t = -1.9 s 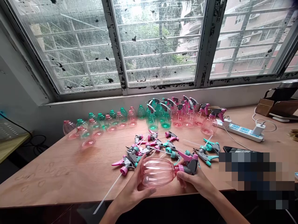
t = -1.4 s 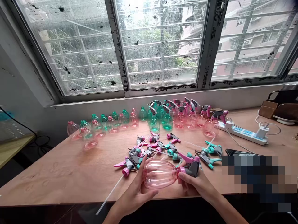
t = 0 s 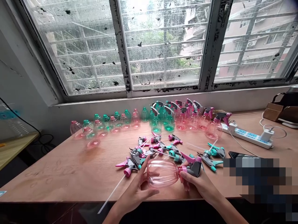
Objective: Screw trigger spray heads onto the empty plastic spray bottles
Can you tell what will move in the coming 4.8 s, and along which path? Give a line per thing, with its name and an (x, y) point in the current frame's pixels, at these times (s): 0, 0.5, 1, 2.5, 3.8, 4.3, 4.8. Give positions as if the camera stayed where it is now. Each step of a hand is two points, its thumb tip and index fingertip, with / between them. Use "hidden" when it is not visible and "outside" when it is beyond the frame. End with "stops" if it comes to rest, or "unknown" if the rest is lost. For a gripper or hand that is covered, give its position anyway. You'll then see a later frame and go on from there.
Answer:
right hand: (181, 171)/(182, 171) (181, 173)/(182, 171) (181, 172)/(183, 172) (180, 179)/(181, 175) (181, 174)/(182, 172) stops

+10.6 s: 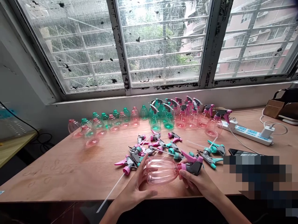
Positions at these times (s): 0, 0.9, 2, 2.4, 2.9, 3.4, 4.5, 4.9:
translucent pink bottle: (162, 170) (162, 170) (161, 171) (160, 171) (161, 172) (161, 172) (161, 179) (161, 177)
pink and grey trigger spray head: (193, 165) (193, 165) (193, 168) (192, 168) (193, 168) (193, 168) (199, 174) (199, 175)
left hand: (156, 189)/(146, 153) (156, 188)/(146, 154) (155, 184)/(147, 154) (154, 185)/(146, 153) (154, 185)/(147, 153) (151, 185)/(143, 154) (155, 200)/(145, 159) (152, 194)/(141, 158)
right hand: (179, 169)/(180, 167) (179, 169)/(181, 169) (178, 173)/(180, 177) (178, 174)/(180, 178) (179, 172)/(177, 167) (178, 173)/(177, 167) (183, 177)/(181, 176) (182, 179)/(181, 177)

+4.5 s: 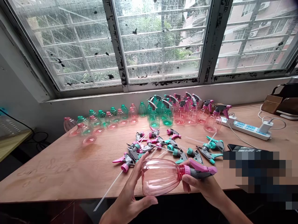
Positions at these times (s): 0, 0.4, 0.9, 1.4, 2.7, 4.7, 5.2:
translucent pink bottle: (161, 177) (160, 175) (159, 178) (162, 186) (157, 187) (198, 122) (197, 124)
pink and grey trigger spray head: (199, 170) (199, 172) (198, 173) (201, 173) (206, 204) (202, 106) (202, 107)
translucent pink bottle: (89, 136) (89, 136) (89, 136) (89, 136) (89, 136) (99, 153) (127, 172)
left hand: (154, 198)/(144, 157) (152, 193)/(140, 155) (150, 200)/(141, 157) (153, 212)/(138, 161) (148, 193)/(147, 162) (106, 161)/(99, 145) (131, 187)/(127, 155)
right hand: (182, 174)/(180, 173) (181, 176)/(180, 174) (182, 179)/(180, 177) (185, 183)/(184, 183) (185, 202)/(180, 189) (195, 108)/(202, 112) (187, 114)/(193, 109)

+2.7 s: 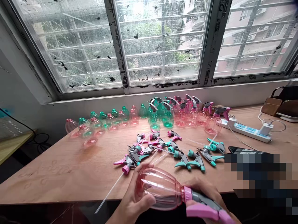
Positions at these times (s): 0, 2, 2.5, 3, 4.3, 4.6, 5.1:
translucent pink bottle: (158, 189) (198, 125) stops
pink and grey trigger spray head: (207, 206) (202, 109) stops
translucent pink bottle: (90, 139) (102, 154) (129, 173) (160, 169) (151, 165) (155, 169) (160, 169)
pink and grey trigger spray head: (174, 135) (174, 135) (174, 135) (174, 135) (223, 165) (192, 165) (194, 167)
left hand: (150, 194)/(148, 164) (108, 163)/(101, 146) (132, 189)/(129, 157) (167, 189)/(155, 156) (154, 176)/(143, 152) (160, 181)/(147, 154) (163, 182)/(146, 150)
right hand: (186, 205)/(182, 191) (196, 110)/(203, 114) (188, 116)/(193, 111) (178, 141)/(173, 139) (228, 168)/(222, 159) (194, 161)/(188, 156) (181, 175)/(180, 168)

